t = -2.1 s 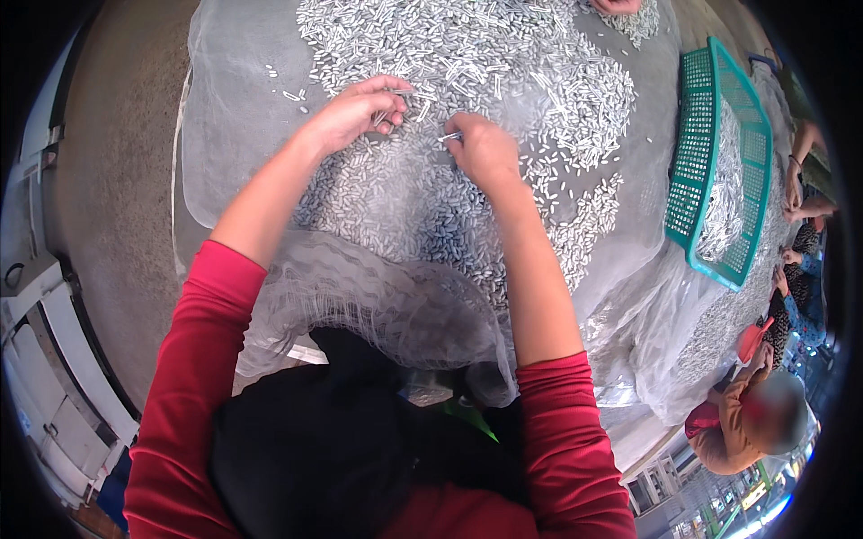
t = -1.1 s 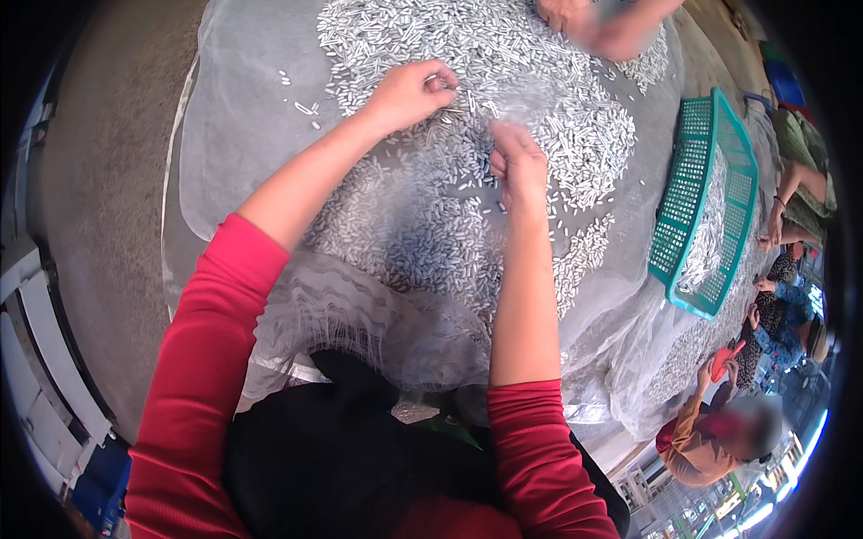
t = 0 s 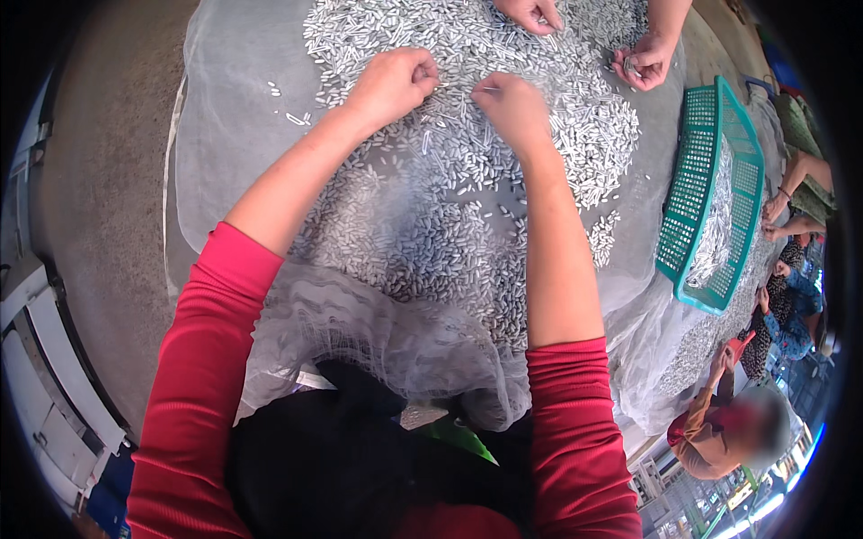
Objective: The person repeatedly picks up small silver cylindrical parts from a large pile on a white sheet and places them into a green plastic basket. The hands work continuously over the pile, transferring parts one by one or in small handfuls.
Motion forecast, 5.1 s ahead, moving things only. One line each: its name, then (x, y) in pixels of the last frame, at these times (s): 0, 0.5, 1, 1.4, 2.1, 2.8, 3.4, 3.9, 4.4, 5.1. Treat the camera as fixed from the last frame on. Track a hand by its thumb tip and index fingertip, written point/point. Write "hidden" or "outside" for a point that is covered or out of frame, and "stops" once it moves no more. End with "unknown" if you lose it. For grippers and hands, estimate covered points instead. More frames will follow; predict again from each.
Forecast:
handful of small silver cylindrical parts: (421, 74) (407, 88) (438, 80) (420, 87) (430, 116) (487, 99) (486, 104) (526, 144) (598, 179) hidden
handful of small silver cylindrical parts: (487, 90) (484, 88) (497, 101) (527, 115) (583, 147) (600, 168) (573, 174) (551, 180) (628, 222) hidden
left hand: (434, 85)/(432, 76) (429, 70)/(433, 75) (452, 88)/(450, 78) (428, 62)/(442, 70) (456, 87)/(458, 99) (511, 113)/(504, 118) (511, 120)/(505, 124) (548, 166)/(539, 158) (622, 213)/(620, 205) (770, 245)/(757, 224)
right hand: (483, 96)/(483, 91) (480, 91)/(480, 85) (490, 107)/(491, 97) (494, 103)/(489, 99) (594, 135)/(583, 119) (610, 154)/(609, 145) (541, 144)/(555, 154) (537, 178)/(547, 176) (613, 226)/(629, 218) (733, 253)/(745, 242)

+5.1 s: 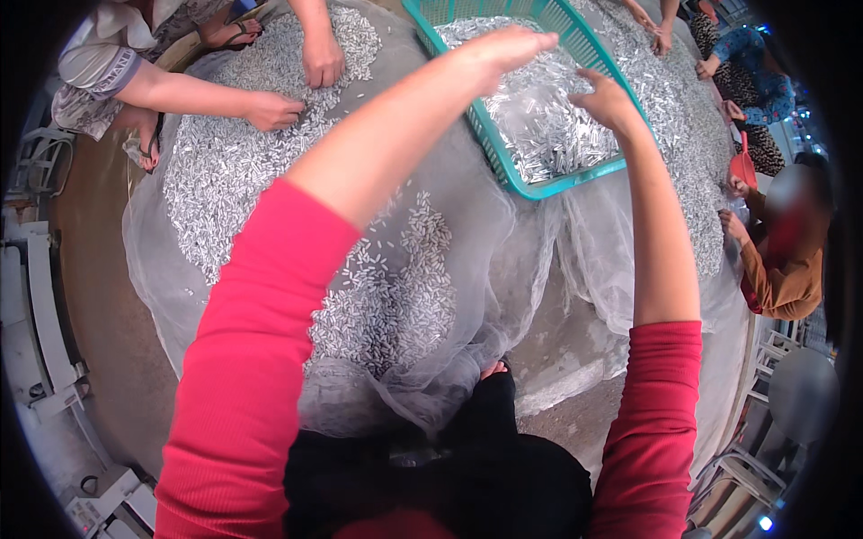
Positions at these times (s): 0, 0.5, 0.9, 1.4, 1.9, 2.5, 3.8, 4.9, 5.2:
handful of small silver cylindrical parts: hidden hidden hidden (381, 158) (391, 202) (395, 208) (427, 194) hidden hidden
left hand: (548, 39)/(535, 43) (274, 207)/(284, 201) (349, 175)/(341, 162) (349, 172)/(337, 161) (361, 201)/(364, 202) (364, 211)/(370, 211) (379, 207)/(386, 204) (386, 233)/(375, 234) (374, 229)/(366, 229)
right hand: (566, 94)/(575, 69) (385, 172)/(379, 159) (390, 155)/(392, 152) (374, 167)/(378, 162) (377, 177)/(376, 191) (379, 192)/(380, 203) (434, 171)/(430, 179) (415, 173)/(415, 169) (396, 142)/(403, 147)

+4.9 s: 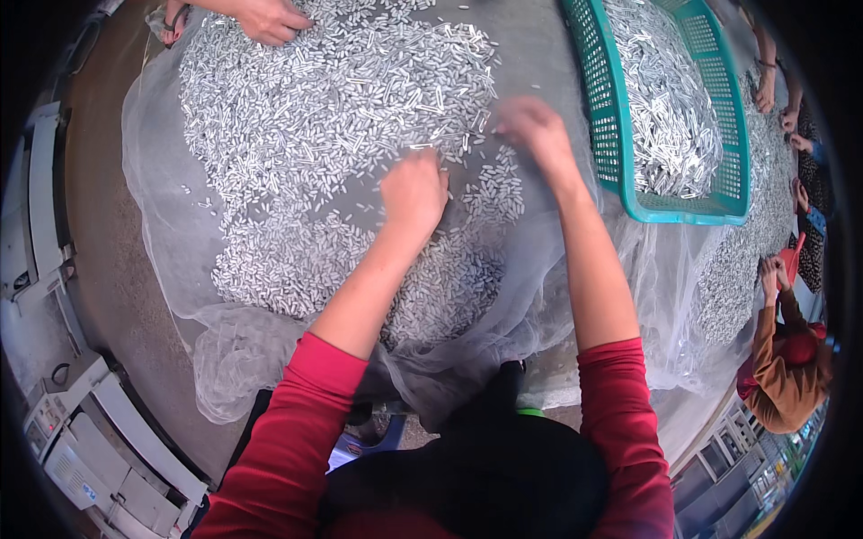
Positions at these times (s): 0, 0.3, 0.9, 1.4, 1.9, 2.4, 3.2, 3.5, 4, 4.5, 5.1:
handful of small silver cylindrical parts: hidden hidden (539, 99) (469, 86) (438, 83) (435, 81) (430, 78) (423, 71) (413, 61) (404, 52) (383, 104)
handful of small silver cylindrical parts: hidden hidden (403, 120) (388, 118) (381, 90) (351, 56) (317, 86) (344, 71) (326, 87) (320, 75) (317, 110)
left hand: (445, 172)/(431, 169) (433, 164)/(422, 160) (417, 121)/(414, 110) (387, 102)/(393, 96) (391, 90)/(382, 87) (367, 53)/(370, 50) (299, 83)/(317, 71) (365, 66)/(361, 66) (330, 64)/(341, 64) (345, 68)/(348, 67) (334, 107)/(330, 103)
right hand: (504, 116)/(504, 111) (491, 71)/(494, 79) (550, 80)/(539, 79) (440, 90)/(446, 93) (414, 92)/(424, 91) (407, 61)/(411, 50) (416, 57)/(412, 59) (384, 76)/(400, 67) (394, 54)/(395, 58) (393, 64)/(400, 56) (379, 111)/(383, 104)

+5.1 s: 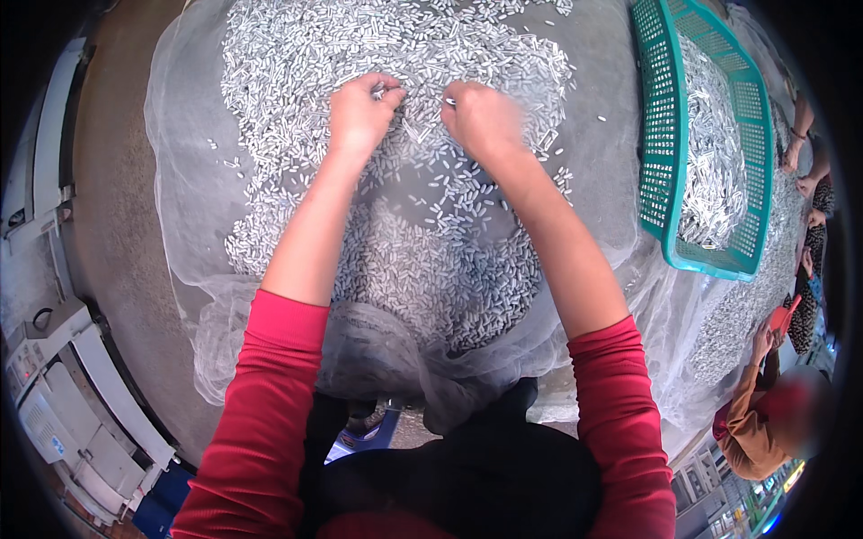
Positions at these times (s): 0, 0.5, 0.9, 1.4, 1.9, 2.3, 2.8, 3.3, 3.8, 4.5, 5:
handful of small silver cylindrical parts: (452, 102) (448, 56) (423, 63) (428, 87) (484, 106) (537, 130) hidden hidden hidden hidden hidden
handful of small silver cylindrical parts: (380, 92) (355, 117) (354, 118) (361, 111) (348, 137) (350, 134) (459, 150) (473, 139) (482, 134) hidden hidden
left hand: (400, 93)/(394, 87) (372, 107)/(377, 105) (367, 96)/(369, 99) (372, 91)/(374, 92) (371, 135)/(362, 138) (377, 133)/(372, 137) (478, 136)/(474, 157) (492, 138)/(492, 137) (494, 137)/(490, 133) (749, 134)/(743, 102) (266, 165)/(270, 156)
right hand: (447, 108)/(451, 102) (419, 61)/(422, 68) (428, 60)/(421, 72) (406, 98)/(407, 88) (396, 124)/(407, 111) (550, 109)/(528, 116) (519, 162)/(534, 146) (716, 169)/(725, 165) (542, 151)/(549, 144) (760, 245)/(776, 239) (435, 256)/(419, 247)

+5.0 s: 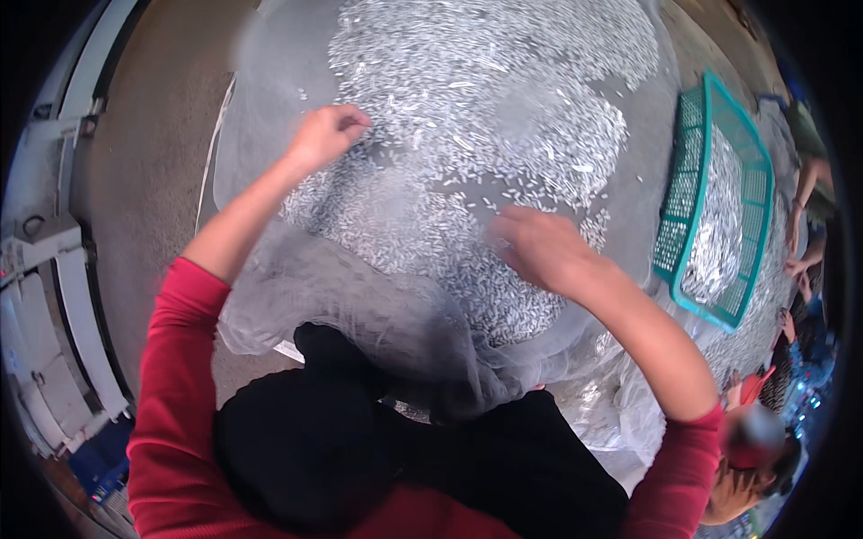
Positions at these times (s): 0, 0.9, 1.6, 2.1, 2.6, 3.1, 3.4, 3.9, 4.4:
handful of small silver cylindrical parts: hidden (404, 125) (387, 128) (386, 114) (385, 100) (402, 108) (404, 97) (402, 100) (421, 121)
handful of small silver cylindrical parts: hidden (465, 154) (450, 140) (450, 126) (451, 112) (470, 98) (481, 90) (478, 109) (474, 128)
left hand: (361, 131)/(366, 125) (410, 126)/(410, 122) (399, 104)/(415, 113) (427, 121)/(419, 114) (403, 94)/(405, 98) (414, 95)/(416, 97) (420, 109)/(425, 101) (430, 109)/(430, 109) (441, 133)/(440, 130)
right hand: (511, 249)/(499, 238) (452, 153)/(454, 153) (459, 115)/(458, 111) (453, 124)/(458, 113) (438, 112)/(442, 106) (472, 103)/(474, 103) (472, 94)/(477, 88) (481, 146)/(484, 138) (471, 130)/(476, 118)

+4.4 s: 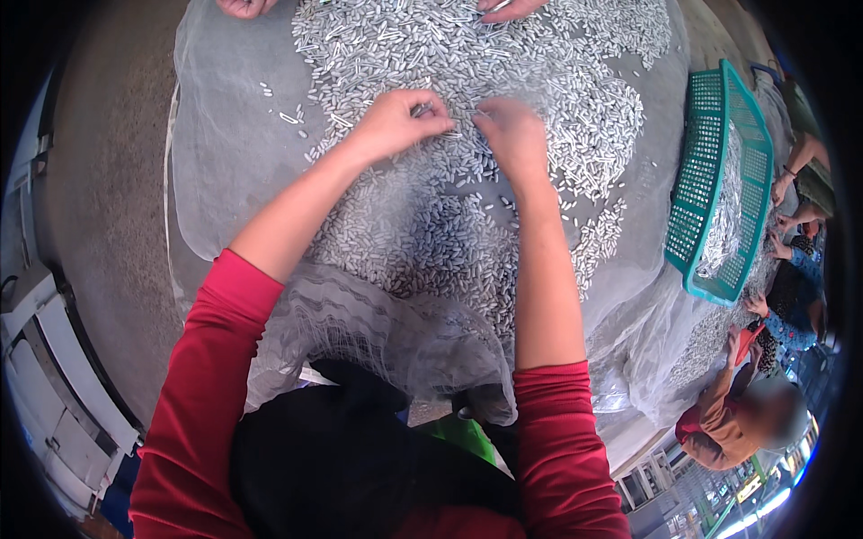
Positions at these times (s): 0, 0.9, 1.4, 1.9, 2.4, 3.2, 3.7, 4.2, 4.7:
handful of small silver cylindrical parts: (422, 110) (389, 140) (358, 128) (375, 117) (374, 133) (347, 120) (331, 112) (368, 107) (331, 110)
handful of small silver cylindrical parts: (483, 113) (493, 151) (507, 152) (509, 177) (430, 106) (439, 121) (445, 132) (424, 142) hidden
left hand: (449, 124)/(445, 119) (408, 124)/(415, 123) (366, 102)/(378, 103) (402, 124)/(393, 133) (386, 123)/(390, 121) (408, 107)/(394, 100) (332, 86)/(340, 90) (371, 113)/(368, 104) (349, 119)/(347, 117)
right hand: (480, 116)/(485, 102) (485, 148)/(492, 144) (483, 149)/(496, 145) (504, 166)/(499, 160) (419, 114)/(432, 99) (434, 106)/(435, 98) (430, 112)/(425, 108) (400, 151)/(403, 145) (395, 146)/(398, 140)

